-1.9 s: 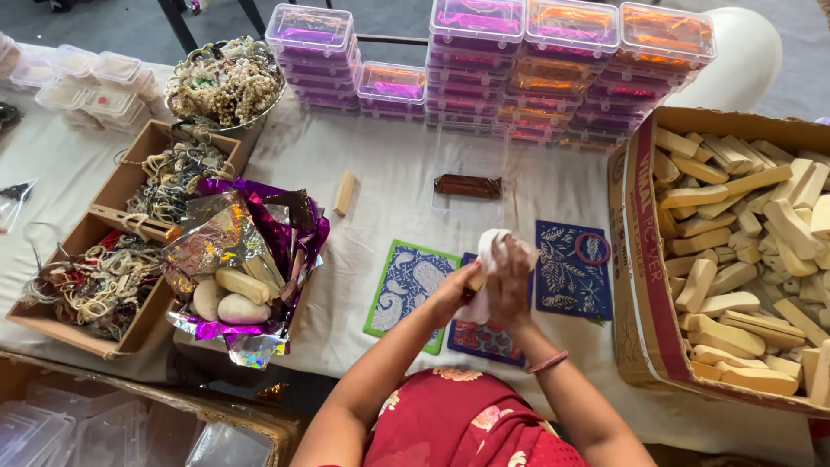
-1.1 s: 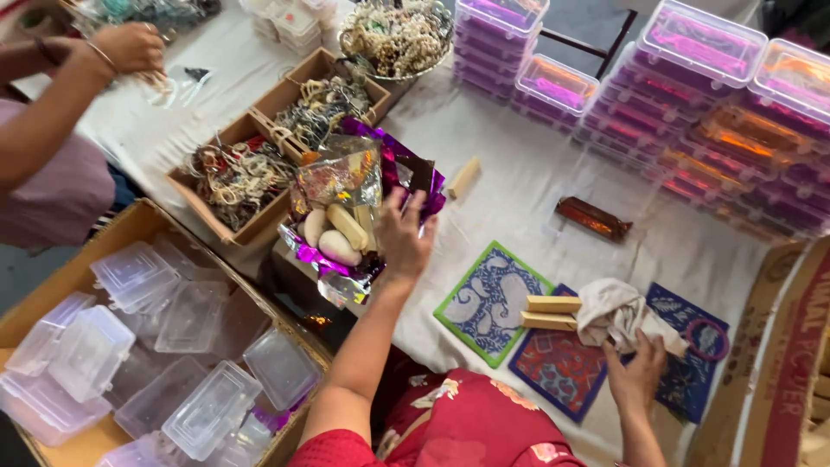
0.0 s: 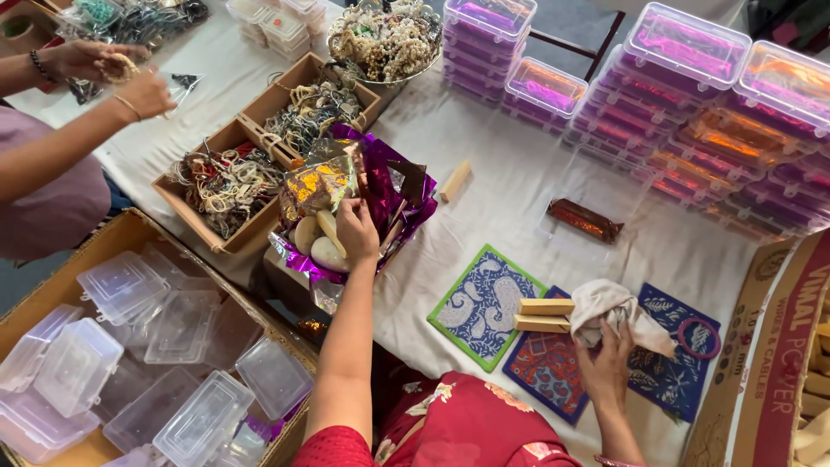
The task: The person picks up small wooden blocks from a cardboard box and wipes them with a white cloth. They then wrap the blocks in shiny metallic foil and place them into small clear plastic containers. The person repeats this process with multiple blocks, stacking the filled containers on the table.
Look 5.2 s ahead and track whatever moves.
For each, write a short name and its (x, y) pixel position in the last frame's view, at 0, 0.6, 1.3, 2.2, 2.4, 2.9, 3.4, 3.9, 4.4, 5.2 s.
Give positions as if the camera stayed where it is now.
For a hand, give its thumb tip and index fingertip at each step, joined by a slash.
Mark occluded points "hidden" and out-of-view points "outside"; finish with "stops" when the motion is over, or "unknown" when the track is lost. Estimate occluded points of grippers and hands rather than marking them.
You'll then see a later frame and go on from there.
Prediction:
pair of wooden blocks: (543, 315) (545, 317) (556, 320) (527, 307) (531, 316) (534, 313) (532, 314) (534, 308) hidden hidden
orange and silver foil sheet: (324, 184) (399, 177) (508, 271) (537, 278) (535, 280) stops
left hand: (363, 201)/(359, 204) (436, 192)/(435, 190) (504, 307)/(520, 292) (511, 330)/(517, 267) (513, 324)/(529, 290) (518, 324)/(520, 307) (514, 324)/(521, 308) (520, 317)/(524, 300) (521, 302)/(518, 295) (516, 292)/(519, 279)
right hand: (578, 341)/(605, 321) (552, 334)/(572, 306) (557, 342)/(565, 314) (528, 326)/(537, 301) (525, 329)/(535, 299) (537, 332)/(547, 315) (526, 352)/(532, 332) (550, 311)/(553, 308) (554, 302)/(555, 296) (531, 324)/(525, 301)

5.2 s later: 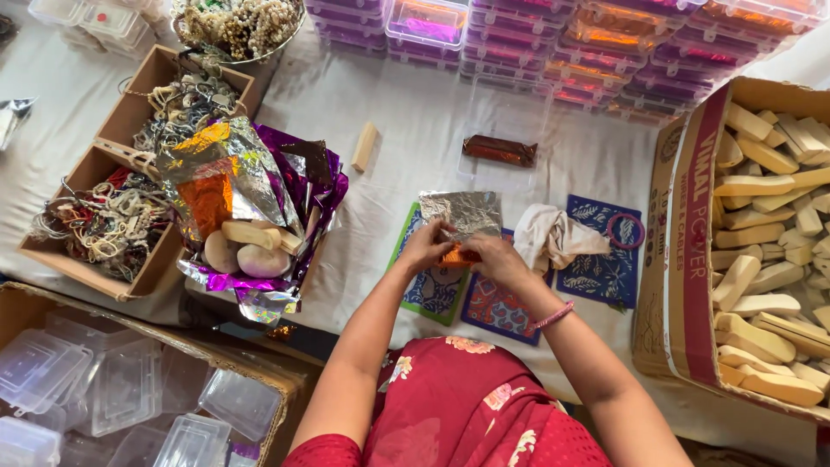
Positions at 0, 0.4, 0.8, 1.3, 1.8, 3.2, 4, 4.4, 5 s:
orange and silver foil sheet: (460, 226) (458, 224) (458, 227) (458, 228) (465, 238) (470, 238) (467, 241) (471, 251) (465, 247)
left hand: (451, 245)/(451, 231) (445, 245)/(449, 228) (464, 272)/(454, 255) (456, 276)/(453, 253) (450, 282)/(455, 262) (465, 274)/(458, 239) (457, 240)/(454, 235) (465, 242)/(458, 221) (453, 239)/(444, 225)
right hand: (473, 271)/(461, 251) (470, 267)/(460, 247) (469, 260)/(455, 230) (470, 265)/(457, 240) (472, 286)/(463, 268) (479, 256)/(467, 244) (476, 248)/(470, 205) (477, 254)/(483, 242) (480, 248)/(482, 241)

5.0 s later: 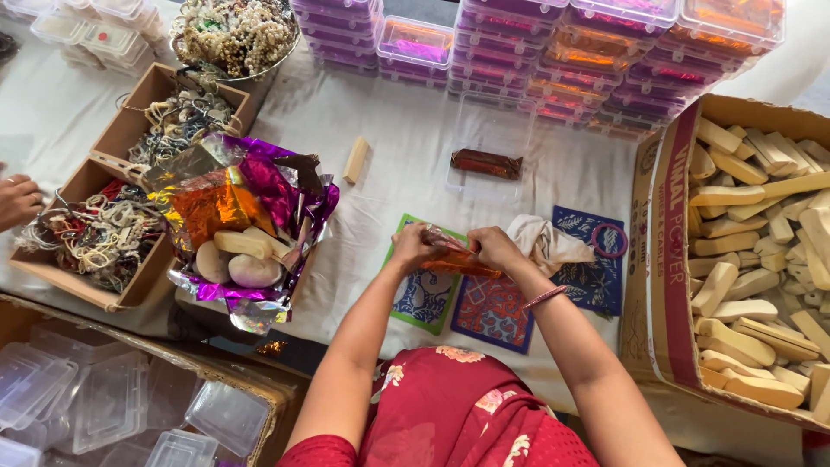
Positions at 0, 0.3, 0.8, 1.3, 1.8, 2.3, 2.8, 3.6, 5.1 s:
orange and silver foil sheet: (458, 256) (454, 259) (455, 260) (451, 257) (459, 256) (462, 248) (453, 230) (471, 177) (471, 169)
left hand: (446, 248)/(438, 235) (443, 254)/(440, 217) (442, 258)/(446, 253) (437, 255)/(443, 255) (447, 260)/(453, 248) (449, 244)/(455, 243) (450, 241)/(453, 218) (441, 252)/(433, 219) (455, 174)/(434, 164)
right hand: (472, 257)/(475, 250) (476, 256)/(476, 252) (477, 257)/(463, 252) (473, 271)/(466, 251) (475, 264)/(467, 249) (472, 259)/(468, 244) (466, 235)/(458, 226) (484, 180)/(480, 169) (498, 187)/(502, 174)

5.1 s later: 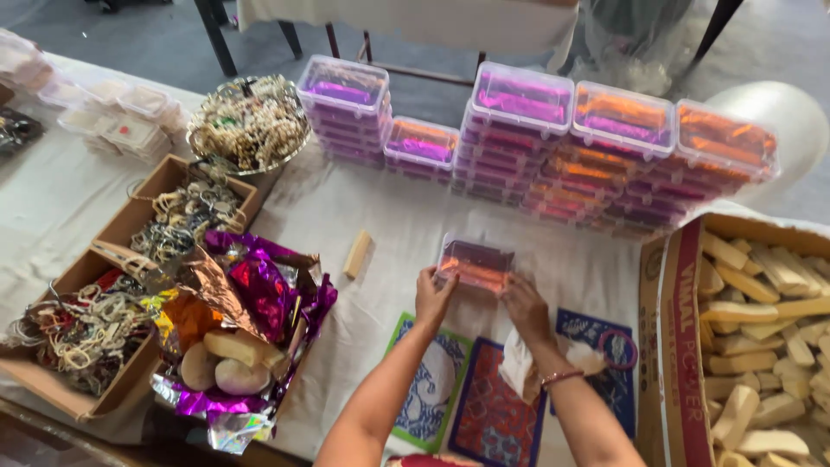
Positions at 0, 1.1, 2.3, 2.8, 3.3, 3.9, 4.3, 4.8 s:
white cloth: (534, 363) (534, 363) (534, 363) (534, 363) (534, 363) (534, 363) (534, 363) (563, 347)
orange and silver foil sheet: (472, 275) (413, 167) (417, 136) stops
clear plastic container: (475, 265) (415, 153) (418, 127) stops
dark brown foil-wrapped bundle: (477, 256) (418, 153) hidden hidden hidden hidden hidden hidden
pair of wooden blocks: hidden hidden hidden hidden hidden (697, 371) (708, 359) (448, 357)
pair of wooden blocks: hidden hidden hidden hidden hidden (715, 380) (752, 368) (489, 403)
left hand: (456, 276)/(435, 264) (411, 164)/(395, 163) (456, 278)/(451, 271) (422, 318)/(422, 306) (404, 326)/(405, 315) (438, 332)/(436, 320) (476, 360)/(478, 350) (443, 345)/(456, 347)
right hand: (500, 295)/(504, 281) (456, 335)/(462, 314) (453, 328)/(462, 301) (787, 361)/(800, 350) outside/(798, 454) (694, 391)/(711, 369) (704, 377)/(711, 349) (510, 363)/(542, 327)

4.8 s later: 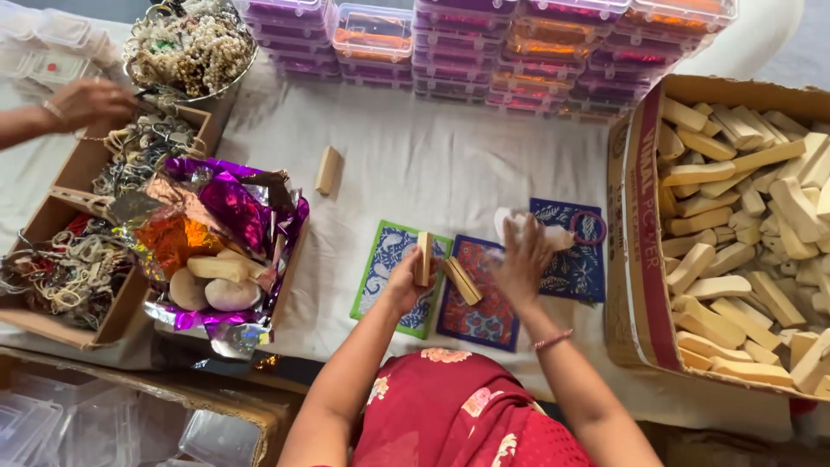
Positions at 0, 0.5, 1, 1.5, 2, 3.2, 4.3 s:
white cloth: (529, 233) (454, 223) (459, 223) (463, 228) (463, 235) (463, 279) (448, 248)
pair of wooden blocks: (424, 258) hidden hidden hidden hidden (420, 243) (403, 256)
left hand: (418, 247)/(431, 249) (447, 237)/(466, 233) (438, 234)/(460, 237) (455, 252)/(467, 246) (453, 249)/(461, 250) (429, 244)/(420, 228) (426, 232)/(454, 232)
right hand: (481, 253)/(506, 214) (449, 233)/(453, 224) (450, 239)/(451, 222) (458, 240)/(464, 225) (456, 251)/(458, 229) (448, 274)/(458, 251) (428, 271)/(432, 249)

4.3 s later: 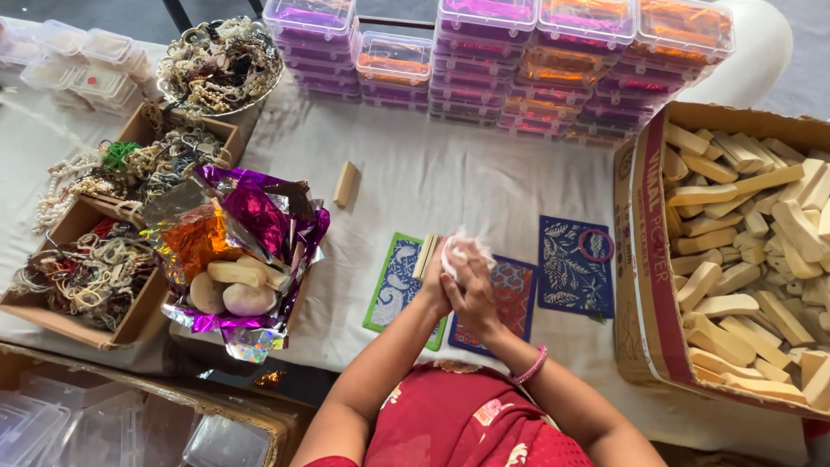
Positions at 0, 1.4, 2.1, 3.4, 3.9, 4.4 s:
white cloth: (464, 256) (468, 248) (464, 295) (488, 280) (493, 267) (497, 291)
pair of wooden blocks: (424, 257) (424, 257) (424, 257) (467, 264) (462, 260) (423, 259)
pair of wooden blocks: hidden hidden (481, 269) (459, 307) (459, 307) (453, 283)
left hand: (443, 240)/(470, 242) (463, 237)/(471, 228) (466, 257)/(466, 245) (464, 249)/(476, 245) (453, 251)/(463, 248) (422, 245)/(430, 244)
right hand: (447, 274)/(451, 253) (471, 252)/(471, 231) (485, 245)/(486, 235) (500, 232)/(501, 226) (503, 248)/(493, 230) (455, 304)/(462, 271)

